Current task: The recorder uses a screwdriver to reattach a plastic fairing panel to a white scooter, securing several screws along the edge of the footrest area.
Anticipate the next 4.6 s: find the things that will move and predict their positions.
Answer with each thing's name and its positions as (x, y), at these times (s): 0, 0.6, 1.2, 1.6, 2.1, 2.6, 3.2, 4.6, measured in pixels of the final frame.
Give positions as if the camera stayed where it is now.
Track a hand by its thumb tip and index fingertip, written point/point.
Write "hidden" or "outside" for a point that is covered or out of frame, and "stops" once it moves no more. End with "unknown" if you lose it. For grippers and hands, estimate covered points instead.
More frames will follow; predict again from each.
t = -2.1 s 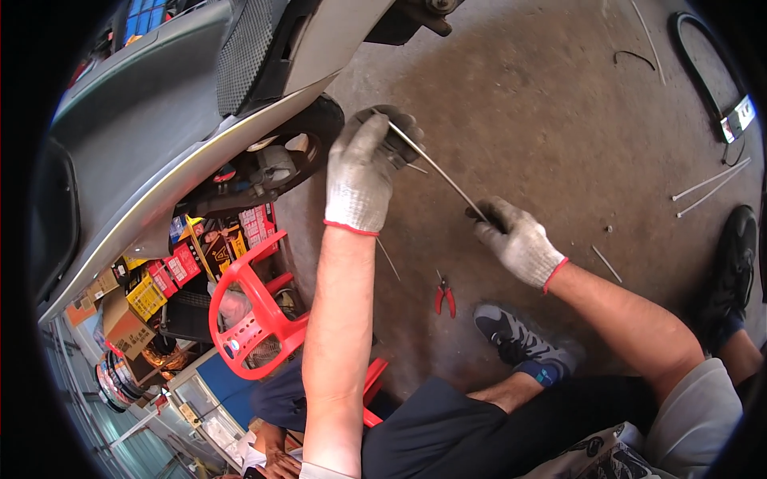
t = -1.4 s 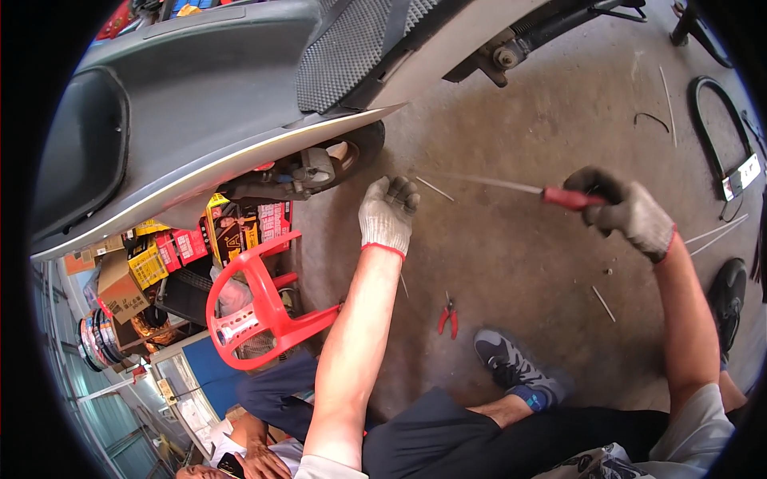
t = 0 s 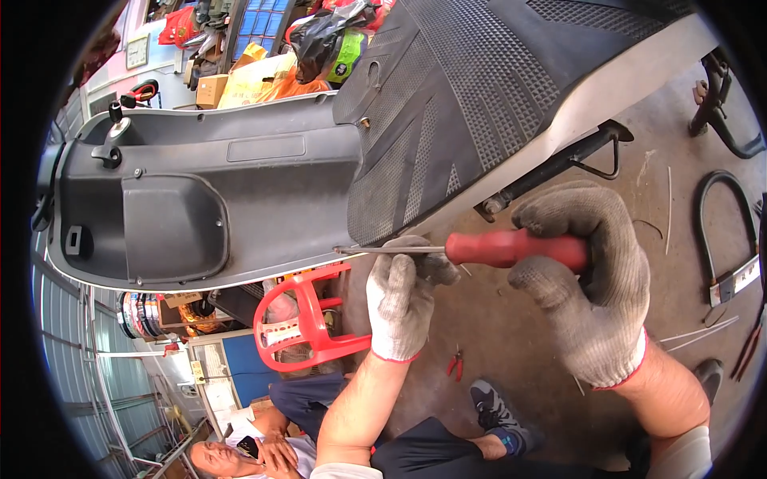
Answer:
red-handled screwdriver: (461, 248) (468, 243) (458, 236) (460, 231) (461, 232) (465, 234) (458, 229) (451, 230)
left hand: (399, 256)/(421, 239) (390, 253)/(412, 245) (387, 255)/(411, 246) (453, 257)/(474, 248) (448, 239)/(486, 231) (443, 234)/(489, 219) (465, 270)/(471, 261) (338, 255)/(327, 239)
right hand: (525, 270)/(540, 219) (547, 243)/(553, 214) (544, 236)/(537, 205) (557, 238)/(535, 202) (554, 256)/(545, 230) (557, 251)/(525, 198) (557, 227)/(537, 196) (553, 221)/(524, 164)

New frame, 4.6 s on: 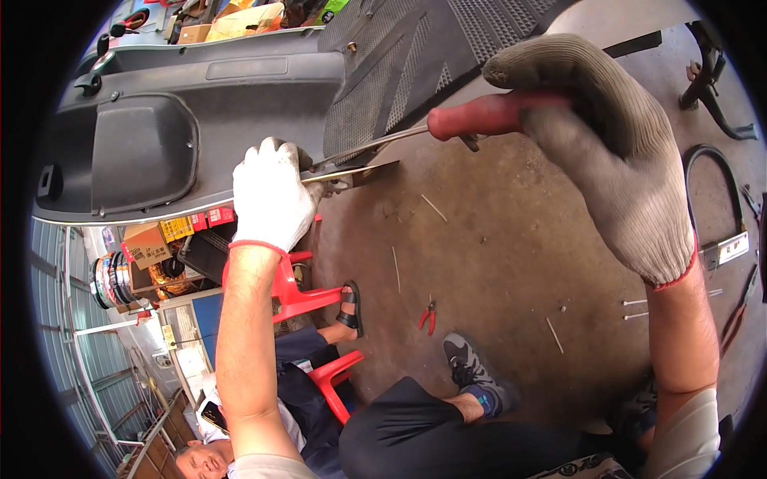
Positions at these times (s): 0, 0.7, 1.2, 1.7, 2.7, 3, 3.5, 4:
red-handled screwdriver: (441, 123) (454, 124) (456, 121) (457, 119) (457, 109) (457, 114) (453, 107) (485, 106)
right hand: (550, 118)/(519, 65) (545, 113)/(528, 86) (547, 113)/(533, 84) (546, 111)/(535, 82) (547, 100)/(522, 78) (554, 108)/(526, 86) (541, 102)/(517, 82) (640, 88)/(614, 56)

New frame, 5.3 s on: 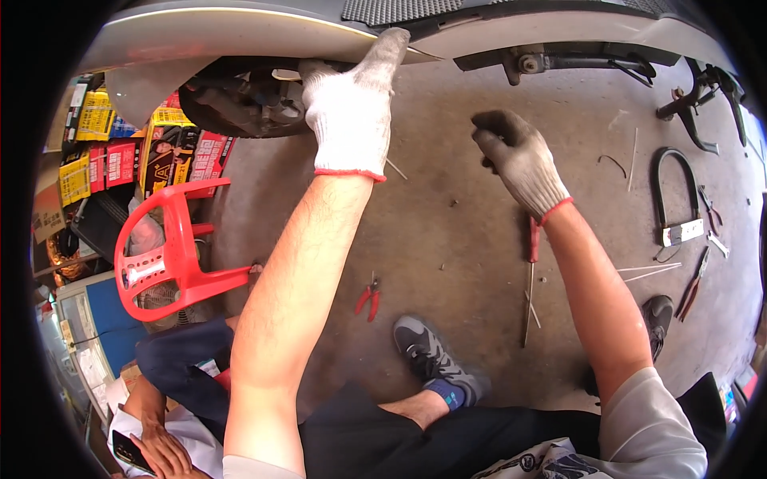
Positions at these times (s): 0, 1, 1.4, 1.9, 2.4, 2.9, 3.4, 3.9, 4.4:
white scooter fairing panel: (228, 36) (245, 33) (200, 57) (206, 46) (261, 22) (238, 25) (260, 29) (259, 30) (241, 34)
left hand: (398, 41)/(353, 37) (391, 25)/(362, 33) (403, 17)/(383, 23) (406, 22)/(386, 26) (399, 24)/(378, 28) (407, 33)/(382, 36) (393, 43)/(375, 45) (377, 52)/(367, 41) (380, 50)/(378, 47)
right hand: (481, 134)/(479, 126) (453, 63)/(446, 53) (448, 67)/(448, 55) (477, 50)/(463, 42) (455, 55)/(445, 46) (448, 61)/(445, 48) (445, 67)/(432, 53) (453, 59)/(426, 48) (446, 77)/(435, 63)

